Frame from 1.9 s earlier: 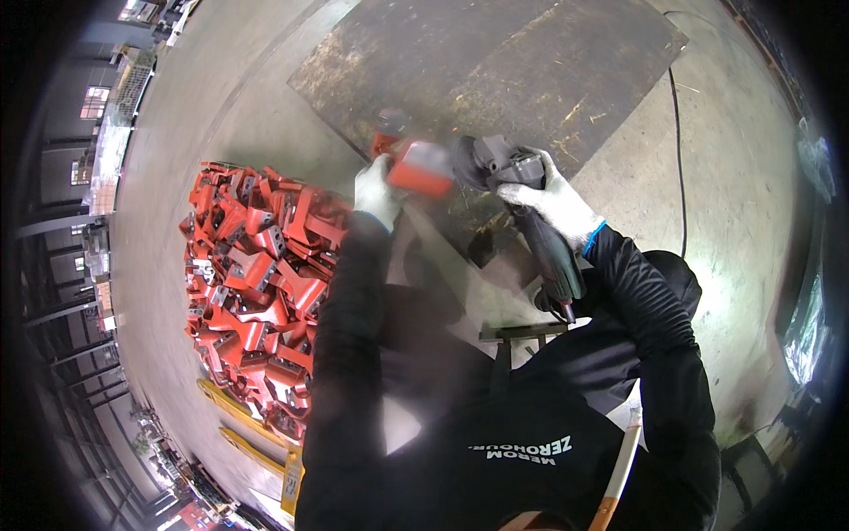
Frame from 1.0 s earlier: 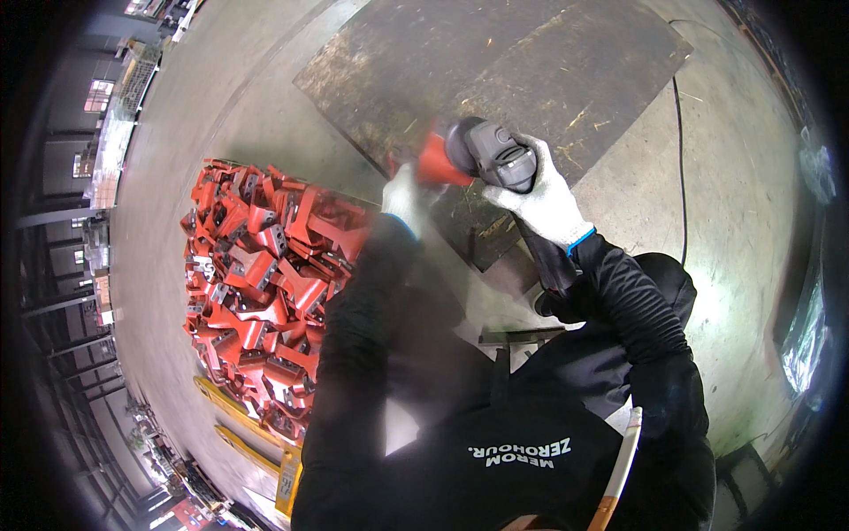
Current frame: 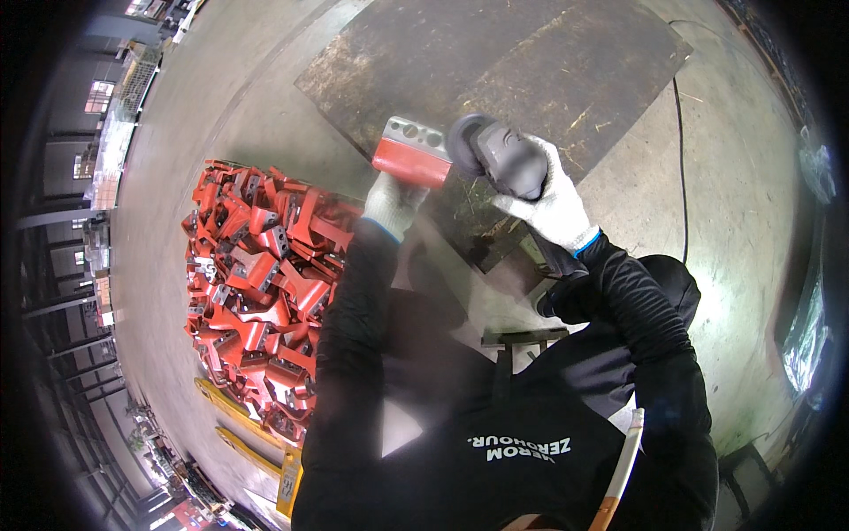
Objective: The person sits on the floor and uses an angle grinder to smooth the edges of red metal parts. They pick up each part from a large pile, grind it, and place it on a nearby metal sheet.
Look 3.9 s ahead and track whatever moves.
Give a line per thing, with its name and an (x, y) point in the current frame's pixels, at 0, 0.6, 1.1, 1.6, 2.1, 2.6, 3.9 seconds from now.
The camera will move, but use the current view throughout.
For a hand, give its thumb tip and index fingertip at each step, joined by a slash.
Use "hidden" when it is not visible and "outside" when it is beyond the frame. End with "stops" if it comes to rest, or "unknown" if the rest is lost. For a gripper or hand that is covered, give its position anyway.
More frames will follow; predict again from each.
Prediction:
black angle grinder: (523, 183) (508, 175) (528, 190) (524, 190) (563, 183) (520, 182) (519, 222)
red metal bracket: (411, 158) (438, 165) (416, 155) (413, 161) (444, 177) (465, 198) (474, 197)
left hand: (389, 156)/(404, 157) (412, 162)/(424, 162) (384, 158)/(399, 158) (388, 157)/(403, 156) (436, 170)/(424, 164) (455, 210)/(444, 186) (466, 199)/(453, 188)
right hand: (499, 199)/(525, 140) (487, 201)/(510, 142) (505, 212)/(525, 156) (498, 208)/(524, 146) (538, 176)/(573, 140) (501, 193)/(520, 152) (513, 242)/(527, 203)

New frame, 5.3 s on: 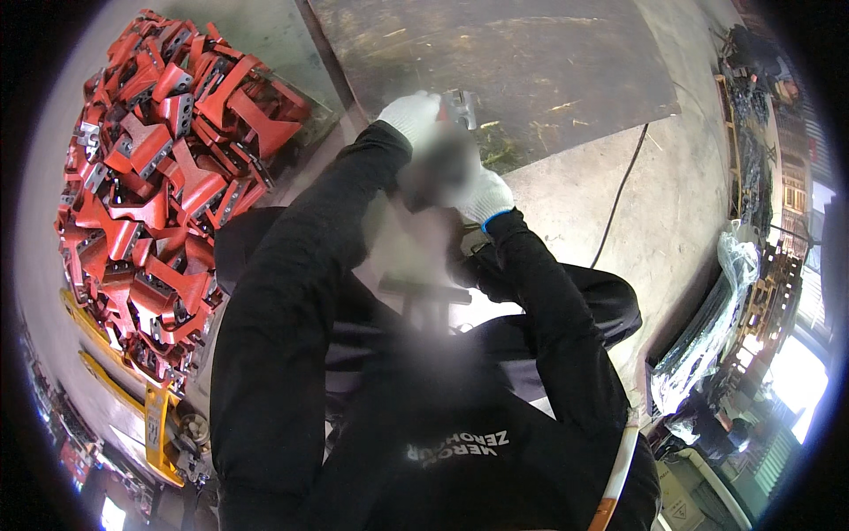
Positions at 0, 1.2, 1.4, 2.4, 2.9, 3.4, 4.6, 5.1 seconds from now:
black angle grinder: (454, 173) (468, 160) (471, 153) (464, 127) (537, 154) (625, 190) (584, 158) (541, 157)
red metal bracket: (448, 117) (444, 119) (447, 118) (441, 123) (410, 135) (474, 87) (552, 11) (552, 11)
red metal bracket: (261, 122) (261, 122) (261, 122) (261, 122) (261, 122) (261, 122) (246, 101) (436, 53)
left hand: (438, 128)/(430, 104) (435, 130)/(430, 104) (437, 130)/(431, 103) (435, 132)/(429, 102) (407, 131)/(401, 104) (505, 81)/(490, 73) (266, 105)/(246, 119) (380, 75)/(383, 40)
right hand: (449, 191)/(463, 153) (452, 181)/(476, 148) (458, 170)/(482, 138) (447, 123)/(476, 96) (523, 129)/(562, 122) (661, 150)/(646, 148) (608, 118)/(600, 120) (549, 119)/(546, 109)

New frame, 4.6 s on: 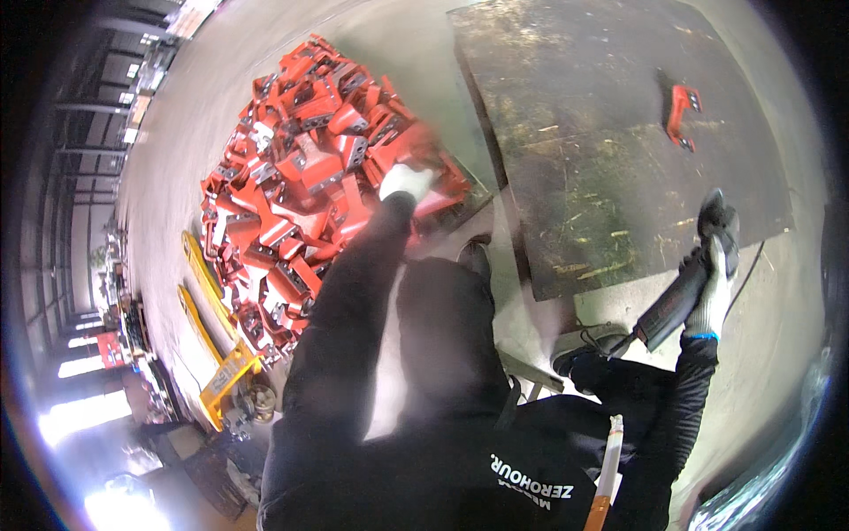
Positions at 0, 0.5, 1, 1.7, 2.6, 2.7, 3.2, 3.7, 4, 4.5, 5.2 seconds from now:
black angle grinder: (687, 279) (647, 276) (646, 281) (638, 274) (635, 272) (634, 274) (633, 274) (635, 275) (634, 272) (635, 271) (650, 260)
red metal bracket: (414, 166) (563, 168) (585, 185) (579, 163) (577, 165) (578, 165) (579, 175) (579, 178) (579, 175) (579, 173) (569, 190)
left hand: (429, 172)/(410, 177) (529, 177)/(534, 145) (551, 186)/(568, 161) (550, 168)/(558, 139) (545, 169)/(559, 142) (547, 170)/(560, 142) (548, 179)/(564, 153) (548, 182)/(566, 156) (549, 179)/(565, 153) (552, 179)/(565, 150) (557, 175)/(545, 157)
right hand: (712, 241)/(708, 241) (656, 244)/(661, 229) (654, 244)/(653, 229) (634, 249)/(654, 225) (624, 252)/(650, 224) (624, 253)/(649, 224) (626, 252)/(650, 225) (626, 251)/(651, 224) (626, 252)/(650, 224) (627, 251)/(650, 223) (650, 234)/(672, 210)

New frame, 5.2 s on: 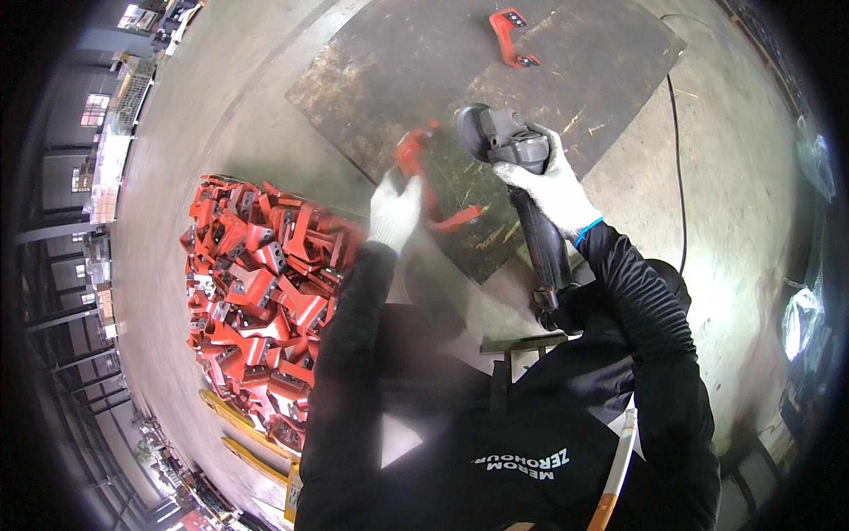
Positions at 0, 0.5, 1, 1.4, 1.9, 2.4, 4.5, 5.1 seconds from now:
black angle grinder: (525, 189) (523, 188) (508, 162) (487, 156) (491, 157) (491, 152) (526, 207) (503, 180)
red metal bracket: (424, 183) (447, 197) (446, 190) (473, 194) (468, 196) (455, 183) (417, 171) (423, 167)
left hand: (412, 177)/(399, 168) (428, 181)/(426, 177) (417, 179)/(432, 177) (443, 178)/(462, 177) (441, 183)/(457, 180) (422, 174)/(441, 169) (388, 169)/(399, 169) (394, 166)/(407, 165)
right hand: (500, 170)/(521, 131) (498, 170)/(518, 132) (498, 187)/(521, 129) (510, 187)/(498, 134) (507, 191)/(504, 134) (504, 194)/(505, 133) (509, 201)/(505, 174) (479, 197)/(502, 138)

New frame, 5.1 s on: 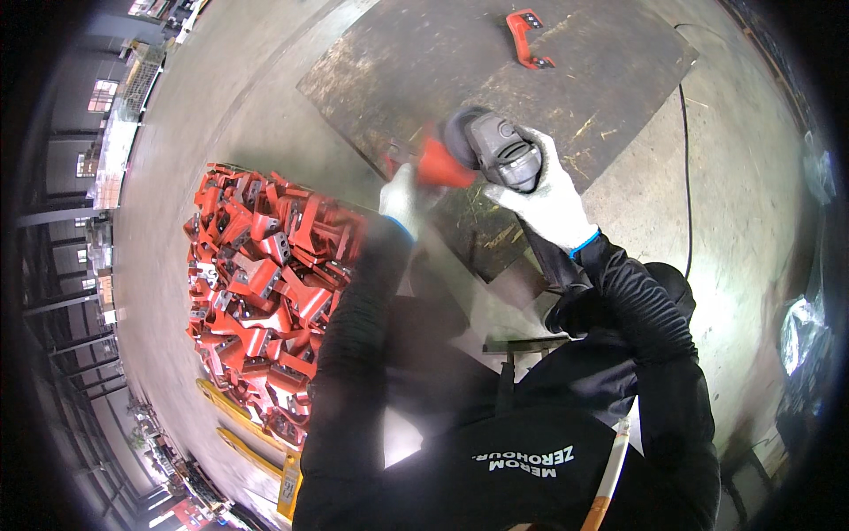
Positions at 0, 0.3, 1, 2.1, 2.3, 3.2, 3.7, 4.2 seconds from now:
black angle grinder: (517, 179) (508, 172) (523, 180) (575, 166) (574, 162) (533, 190) (502, 184) (538, 239)
red metal bracket: (435, 163) (440, 165) (431, 150) (441, 158) (459, 154) (459, 196) stops
left hand: (406, 161)/(418, 160) (414, 159)/(426, 159) (398, 159)/(411, 157) (439, 157)/(437, 157) (458, 174)/(435, 161) (451, 208)/(439, 186) stops
right hand: (493, 195)/(518, 137) (483, 195)/(511, 133) (502, 202)/(527, 146) (553, 160)/(582, 120) (557, 160)/(579, 124) (510, 193)/(530, 152) (472, 187)/(488, 150) (507, 223)/(530, 197)

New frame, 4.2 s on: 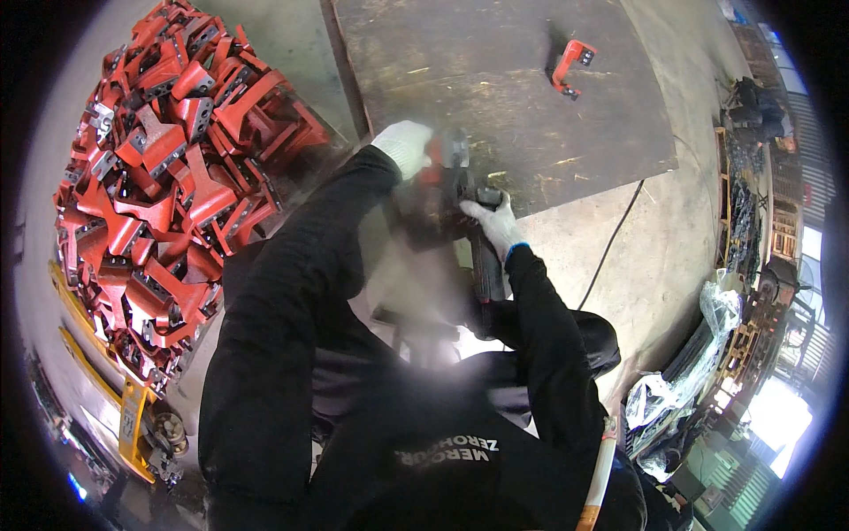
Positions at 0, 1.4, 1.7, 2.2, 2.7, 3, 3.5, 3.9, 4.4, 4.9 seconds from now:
black angle grinder: (480, 232) (465, 181) (464, 202) (476, 190) (471, 176) (468, 166) (473, 191) (477, 190) (465, 152) (560, 209)
red metal bracket: (436, 155) (453, 149) (457, 148) (458, 148) (454, 150) (452, 149) (455, 149) (455, 148) (442, 151) (425, 160)
left hand: (423, 162)/(422, 136) (438, 161)/(436, 140) (440, 159)/(436, 139) (440, 160)/(436, 140) (438, 161)/(436, 138) (437, 161)/(435, 138) (439, 160)/(437, 135) (438, 160)/(435, 135) (432, 160)/(431, 133) (405, 161)/(406, 132)
right hand: (462, 205)/(487, 191) (448, 183)/(482, 151) (454, 218)/(482, 177) (460, 198)/(490, 165) (456, 184)/(484, 152) (452, 171)/(480, 137) (460, 199)/(485, 163) (460, 202)/(487, 166) (448, 164)/(476, 132) (576, 164)/(587, 170)

